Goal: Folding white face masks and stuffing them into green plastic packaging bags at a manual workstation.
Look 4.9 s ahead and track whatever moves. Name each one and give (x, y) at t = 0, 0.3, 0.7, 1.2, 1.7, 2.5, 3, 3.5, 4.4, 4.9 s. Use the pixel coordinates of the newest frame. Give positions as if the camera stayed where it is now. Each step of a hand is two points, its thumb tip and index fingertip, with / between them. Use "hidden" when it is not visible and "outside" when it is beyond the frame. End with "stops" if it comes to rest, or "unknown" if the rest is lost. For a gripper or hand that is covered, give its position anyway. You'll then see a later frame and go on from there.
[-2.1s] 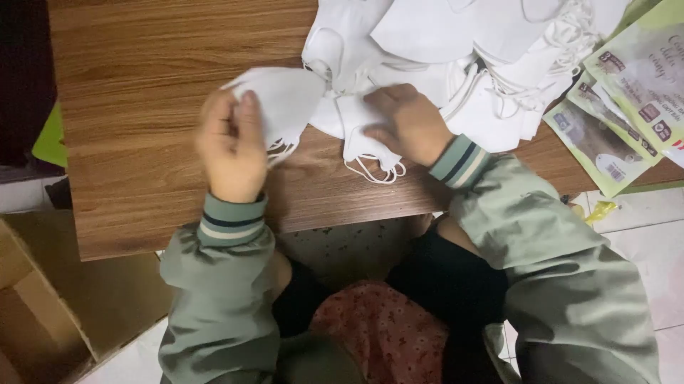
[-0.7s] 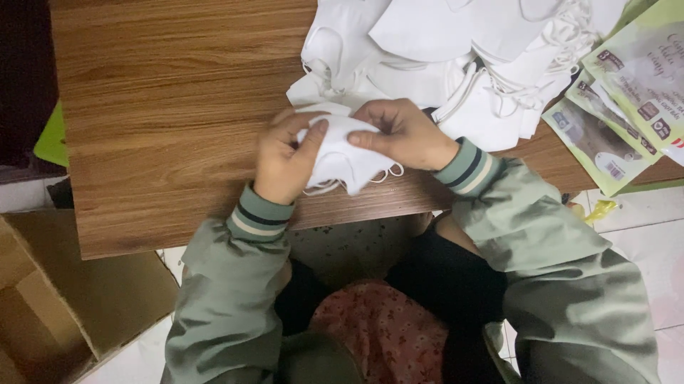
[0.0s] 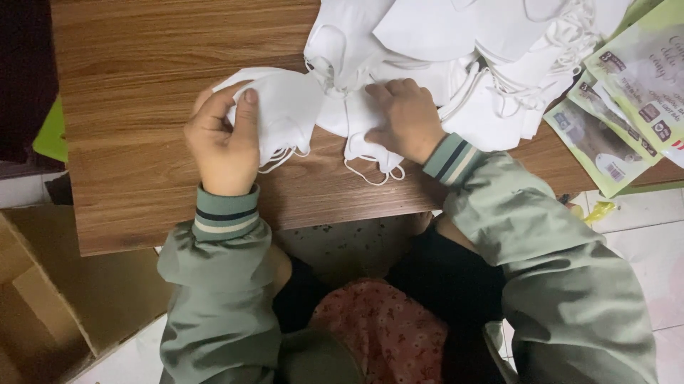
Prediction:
stack of folded white face masks: (276, 110) (279, 111) (273, 112) (323, 138) (330, 143) (279, 108) (313, 129) (334, 138) (296, 104) (330, 132)
white face mask: (369, 128) (369, 132) (371, 131) (354, 150) (353, 155) hidden hidden hidden hidden hidden
white face mask: hidden hidden hidden hidden hidden (372, 135) (362, 142) (354, 150) hidden hidden
white face mask: (426, 28) (426, 28) (426, 28) (426, 28) (426, 28) (426, 28) (426, 28) (426, 28) (416, 47) (357, 140)
left hand: (249, 92)/(252, 86) (244, 95)/(253, 89) (245, 95)/(251, 90) (322, 121)/(326, 119) (341, 128)/(340, 124) (258, 96)/(261, 89) (309, 114)/(311, 110) (335, 127)/(330, 118) (276, 101)/(274, 89) (319, 117)/(321, 113)
right hand: (368, 137)/(368, 90) (377, 123)/(372, 103) (375, 105)/(366, 103) (365, 117)/(361, 116) (361, 120)/(357, 120) (379, 126)/(380, 106) (364, 126)/(361, 121) (352, 129)/(354, 124) (430, 57)/(415, 42) (363, 116)/(361, 109)

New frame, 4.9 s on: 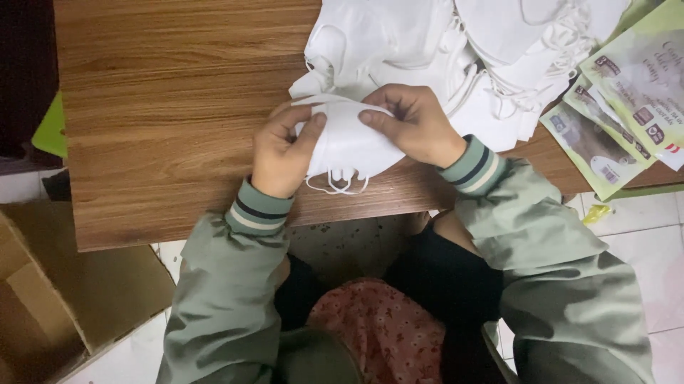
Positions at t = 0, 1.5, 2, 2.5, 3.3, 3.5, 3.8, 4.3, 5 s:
stack of folded white face masks: (329, 130) (198, 77) (218, 82) (239, 90) (278, 105) (302, 116) (322, 131) (328, 131) (293, 111)
white face mask: hidden (351, 111) (371, 145) (362, 144) (369, 122) (359, 139) (354, 144) (347, 141) hidden
left hand: (319, 116)/(320, 111) (141, 80)/(144, 74) (169, 83)/(167, 84) (198, 84)/(193, 77) (257, 94)/(253, 86) (289, 103)/(290, 98) (311, 116)/(311, 111) (313, 118)/(312, 110) (258, 96)/(257, 87)
right hand: (362, 114)/(359, 108) (365, 97)/(360, 62) (376, 99)/(378, 66) (364, 151)/(357, 105) (381, 92)/(385, 94) (366, 111)/(365, 109) (355, 120)/(355, 120) (353, 117)/(354, 115) (369, 127)/(372, 104)

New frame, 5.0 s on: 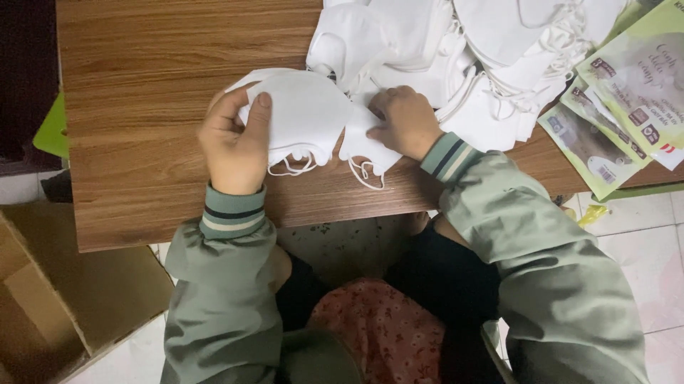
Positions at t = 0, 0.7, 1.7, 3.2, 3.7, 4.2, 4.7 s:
stack of folded white face masks: (297, 113) (325, 137) (272, 115) (321, 136) stops
white face mask: (369, 139) (360, 155) hidden hidden hidden hidden hidden
small bunch of white face masks: hidden hidden (388, 44) (401, 108) (404, 111) (400, 127) (400, 127)
left hand: (263, 98)/(262, 89) (315, 119)/(313, 114) (242, 102)/(247, 87) (296, 116)/(299, 107) (300, 118)/(303, 107) (299, 117)/(307, 108) (297, 114)/(298, 102)
right hand: (371, 130)/(373, 107) (361, 137)/(365, 137) (365, 62)/(376, 33) (404, 86)/(414, 82) (414, 96)/(418, 83) (407, 102)/(418, 81) (419, 99)/(419, 85)

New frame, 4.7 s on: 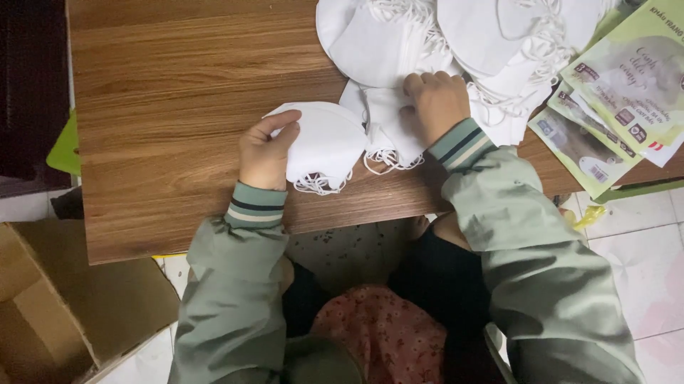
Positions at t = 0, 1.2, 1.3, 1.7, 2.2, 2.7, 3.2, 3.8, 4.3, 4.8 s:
stack of folded white face masks: (321, 142) (320, 140) (319, 140) (319, 140) (320, 140) (318, 129) (314, 121) (301, 122) (295, 118) (295, 118)
white face mask: (393, 117) (395, 105) (395, 105) (390, 98) (338, 146) hidden hidden hidden hidden hidden
white face mask: hidden hidden hidden hidden hidden (391, 109) (395, 110) (370, 128) (360, 137) (363, 145)
left hand: (297, 125)/(297, 114) (296, 119)/(298, 112) (297, 119)/(297, 112) (297, 117)/(299, 111) (316, 114)/(316, 116) (296, 103)/(297, 105) (283, 104)/(287, 107) (314, 115)/(320, 104) (324, 115)/(334, 104) (332, 123)/(342, 112)
right hand: (413, 107)/(412, 94) (404, 99)/(412, 75) (407, 99)/(410, 76) (411, 84)/(420, 79) (342, 132)/(344, 114) (395, 97)/(393, 83) (414, 90)/(413, 78) (380, 105)/(380, 92) (363, 118)/(365, 102) (362, 123)/(361, 108)

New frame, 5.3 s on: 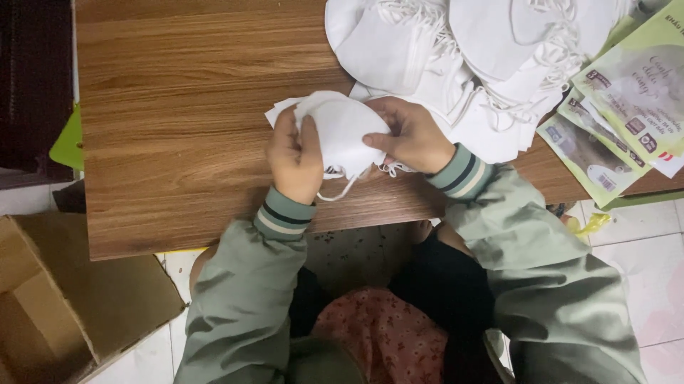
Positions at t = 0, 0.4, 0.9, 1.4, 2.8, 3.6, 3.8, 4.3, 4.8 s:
stack of folded white face masks: (315, 123) (303, 118) (326, 134) (322, 133) (314, 124) (315, 125) (316, 125) (321, 129) (325, 131)
white face mask: (347, 133) (360, 109) (344, 129) (349, 131) hidden hidden hidden hidden hidden
white face mask: hidden hidden hidden hidden (399, 124) (399, 124) (398, 123) (384, 149) (343, 140)
left hand: (304, 117)/(310, 104) (282, 110)/(275, 87) (317, 121)/(295, 83) (320, 123)/(330, 109) (289, 117)/(292, 101) (291, 117)/(295, 101) (293, 118)/(296, 102) (326, 122)/(325, 110) (321, 120)/(326, 113)
right hand: (362, 140)/(361, 108) (388, 117)/(386, 99) (370, 133)/(368, 116) (384, 122)/(381, 109) (424, 112)/(422, 108) (415, 119)/(412, 101) (420, 116)/(417, 102) (384, 133)/(388, 124) (382, 120)/(389, 108)

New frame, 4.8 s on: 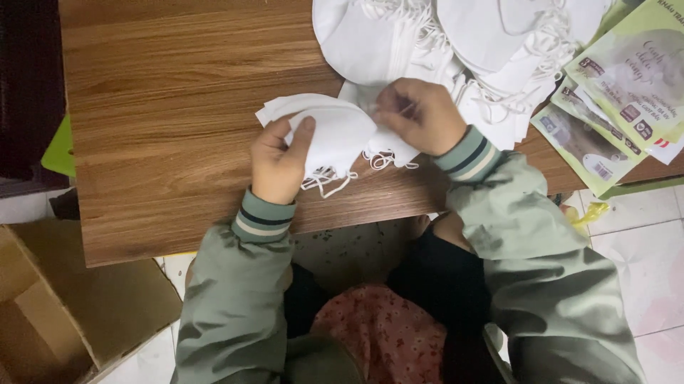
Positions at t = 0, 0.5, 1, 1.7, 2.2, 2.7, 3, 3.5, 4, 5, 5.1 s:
small bunch of white face masks: (393, 139) (393, 139) (390, 131) (399, 120) stops
white face mask: hidden (390, 121) (393, 117) (401, 108) (401, 112) (400, 112) (400, 112) (399, 119) (413, 136) (350, 154) (343, 147)
left hand: (310, 119)/(315, 111) (297, 116)/(304, 109) (293, 114)/(302, 114) (289, 114)/(297, 108) (290, 114)/(298, 108) (290, 115)/(299, 110) (291, 114)/(301, 114) (291, 115)/(300, 111) (290, 115)/(298, 111) (320, 125)/(323, 117) (310, 121)/(313, 111)
right hand: (373, 117)/(380, 104) (400, 116)/(403, 94) (410, 94)/(412, 85) (413, 86)/(422, 74) (425, 86)/(421, 81) (419, 89)/(421, 81) (416, 92)/(415, 76) (411, 92)/(413, 84) (406, 113)/(407, 97) (344, 131)/(348, 126) (360, 116)/(358, 105)

